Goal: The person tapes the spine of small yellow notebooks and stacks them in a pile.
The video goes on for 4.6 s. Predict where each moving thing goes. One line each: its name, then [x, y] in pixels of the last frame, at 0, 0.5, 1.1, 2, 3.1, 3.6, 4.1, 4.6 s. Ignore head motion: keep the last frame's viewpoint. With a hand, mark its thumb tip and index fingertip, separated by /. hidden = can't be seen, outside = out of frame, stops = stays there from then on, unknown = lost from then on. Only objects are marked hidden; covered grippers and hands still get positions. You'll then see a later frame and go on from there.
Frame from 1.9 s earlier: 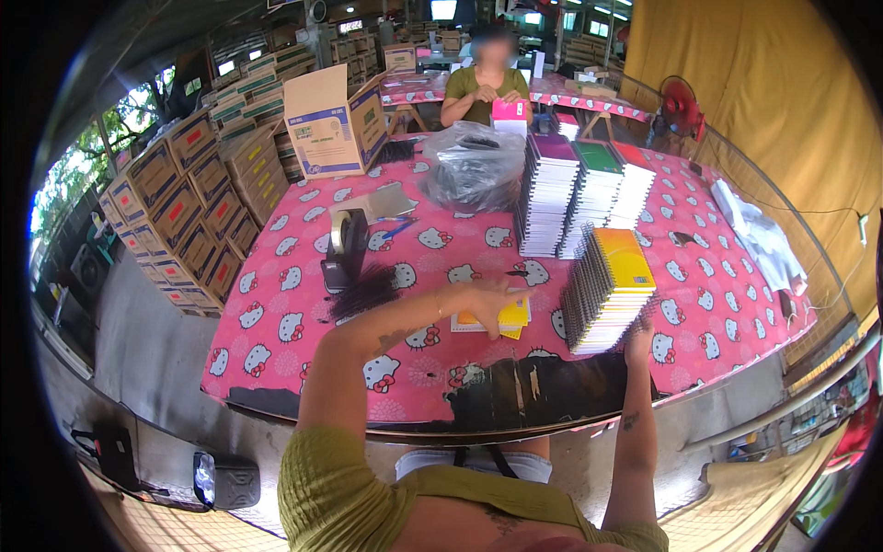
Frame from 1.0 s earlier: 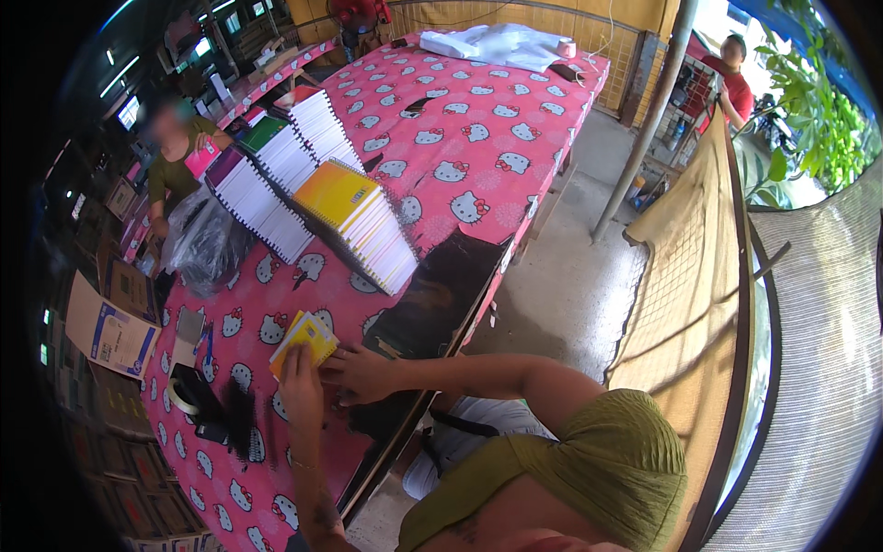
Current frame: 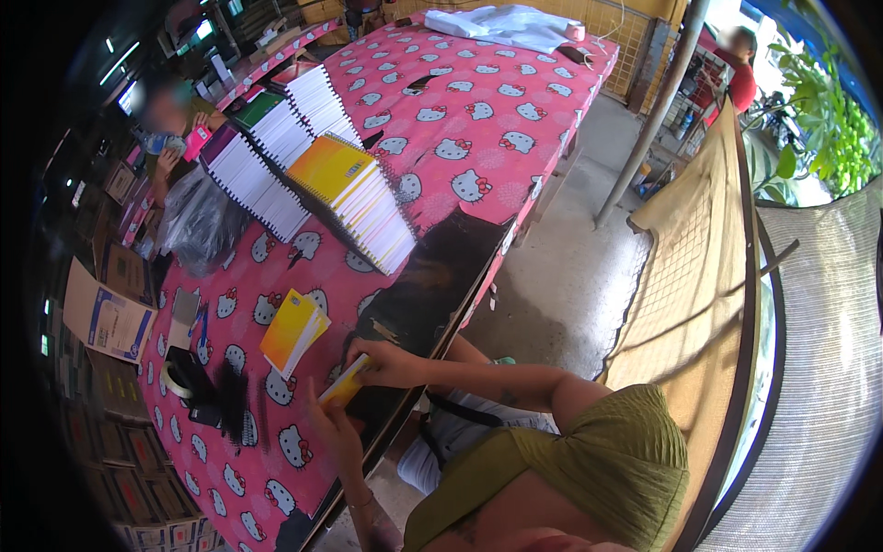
left hand: [332, 402]/[312, 383] [263, 414]/[252, 408] [307, 417]/[296, 404] [319, 411]/[310, 402] [325, 397]/[316, 383] [368, 396]/[311, 385] [364, 393]/[314, 377] [385, 407]/[332, 381]
right hand: [358, 382]/[345, 366] [359, 382]/[341, 374] [356, 379]/[337, 369] [363, 362]/[352, 357] [364, 369]/[352, 364] [360, 367]/[349, 356] [358, 381]/[343, 367] [360, 393]/[345, 382]

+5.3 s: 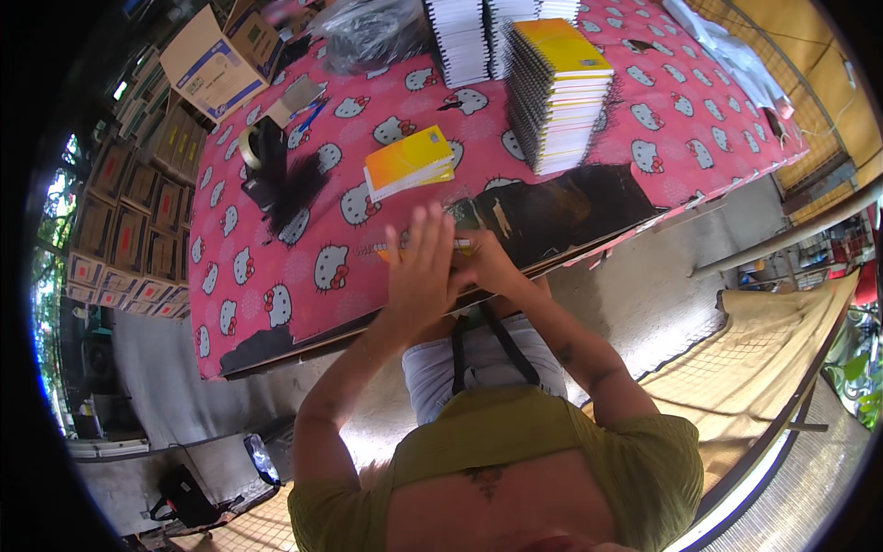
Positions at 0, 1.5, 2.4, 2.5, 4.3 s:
small yellow notebook: [430, 251] [573, 9] [567, 42] stops
small yellow notebook: [408, 159] [408, 159] [449, 184] [463, 208] [440, 234]
left hand: [475, 281]/[448, 227] outside [431, 203]/[434, 184] [444, 215]/[447, 197] [394, 240]/[396, 223]
right hand: [443, 253]/[435, 244] [590, 9]/outside [482, 202]/[480, 159] [477, 212]/[473, 169] [453, 244]/[444, 226]

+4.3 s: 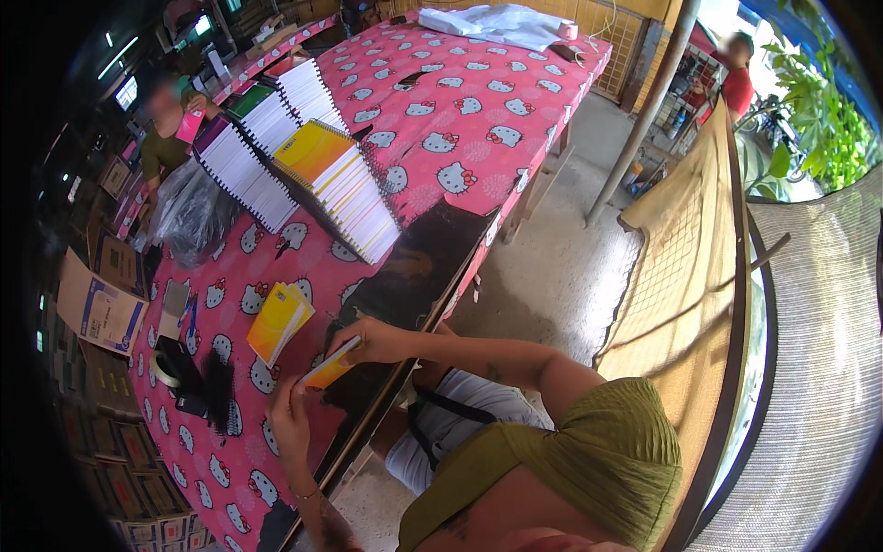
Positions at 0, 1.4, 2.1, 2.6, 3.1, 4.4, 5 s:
small yellow notebook: [330, 364] [332, 375] [336, 371] [334, 382] [332, 386] [339, 381] [329, 368]
left hand: [302, 389]/[296, 376] [307, 387]/[302, 383] [333, 386]/[288, 365] [319, 379]/[312, 369] [323, 388]/[315, 382] [345, 371]/[293, 351] [364, 373]/[314, 349]

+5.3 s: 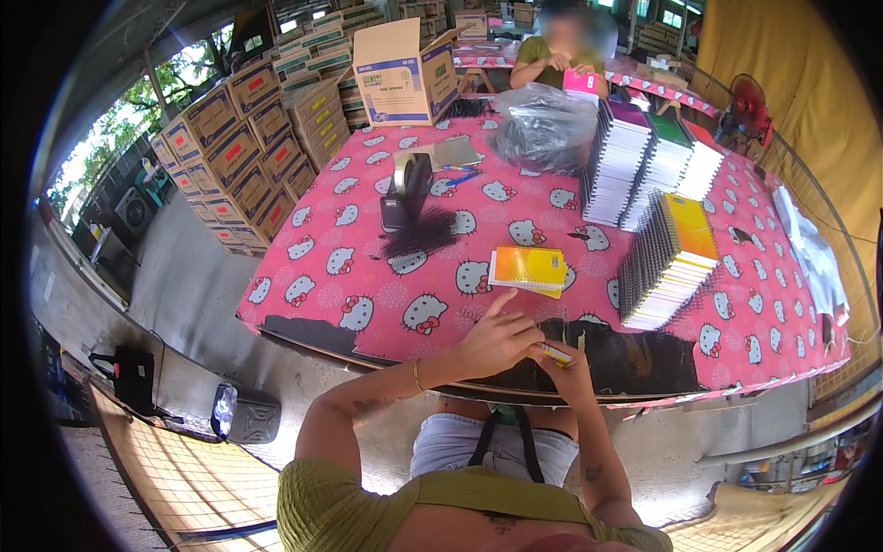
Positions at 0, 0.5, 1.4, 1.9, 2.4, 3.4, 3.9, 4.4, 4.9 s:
small yellow notebook: [546, 352] [528, 339] [540, 355] [657, 233] [694, 230] stops
small yellow notebook: [528, 266] [528, 266] [528, 266] [528, 266] [528, 266] [538, 266] [546, 343] [543, 338] [541, 335]
left hand: [530, 362]/[540, 327] [542, 397]/[545, 347] [542, 356]/[547, 343] [614, 241]/[634, 231] [671, 222]/[680, 220] [542, 273]/[548, 262] [527, 295]/[533, 284] [447, 245]/[447, 234] [466, 297]/[455, 288]
right hand: [539, 356]/[537, 342] [537, 354]/[536, 339] [566, 360]/[567, 352] [688, 290]/[712, 270] [705, 264]/[717, 242] [735, 314]/[734, 299] [558, 344]/[572, 323] [550, 343]/[554, 328] [545, 345]/[545, 332]

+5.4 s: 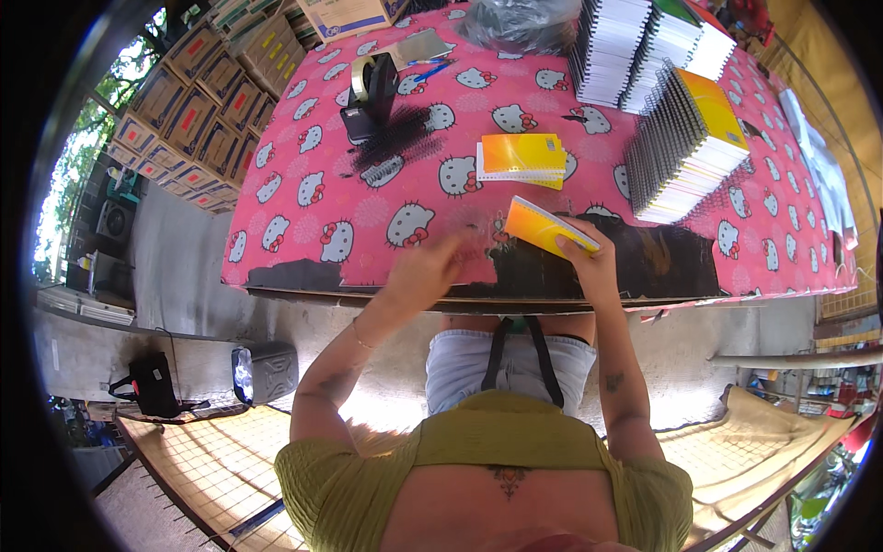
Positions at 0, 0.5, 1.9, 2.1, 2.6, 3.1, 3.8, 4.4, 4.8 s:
small yellow notebook: [550, 230] [549, 237] [546, 239] [547, 241] [555, 245] [555, 253] [559, 256] [559, 256] [547, 251]
left hand: [457, 255]/[457, 238] [461, 225]/[447, 213] [482, 216]/[479, 211] [499, 217]/[498, 205] [528, 241]/[529, 199] [530, 237]/[529, 229] [541, 260]/[542, 208] [540, 281]/[536, 217] [552, 276]/[546, 211]
right hand: [558, 239]/[557, 223] [555, 249]/[551, 231] [555, 249]/[549, 233] [555, 250]/[549, 234] [564, 250]/[562, 232] [564, 255]/[559, 238] [568, 257]/[566, 236] [554, 258]/[551, 239] [549, 254]/[545, 235]

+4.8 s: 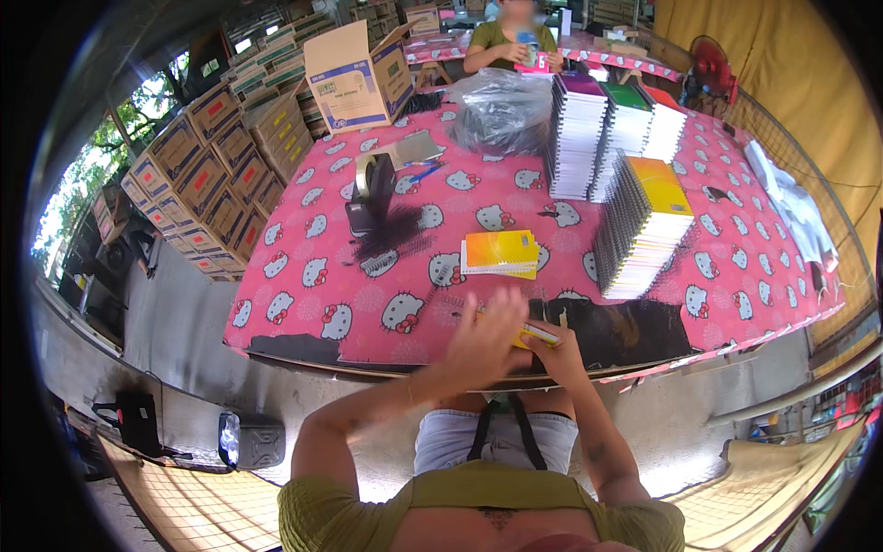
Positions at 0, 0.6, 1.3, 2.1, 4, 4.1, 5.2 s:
small yellow notebook: [524, 333] [520, 328] [523, 335] [595, 263] [663, 182] stops
small yellow notebook: [499, 250] [499, 250] [499, 250] hidden [530, 318] stops
left hand: [528, 353]/[521, 296] [538, 357]/[526, 302] [529, 334]/[529, 324] [562, 254]/[575, 239] [445, 285]/[452, 269] [451, 288]/[458, 273] [484, 309]/[486, 297]
right hand: [526, 335]/[522, 319] [518, 337]/[514, 323] [536, 342]/[534, 322] [630, 288]/[644, 266] [535, 326]/[534, 309] [535, 326]/[532, 310] [536, 327]/[530, 316]

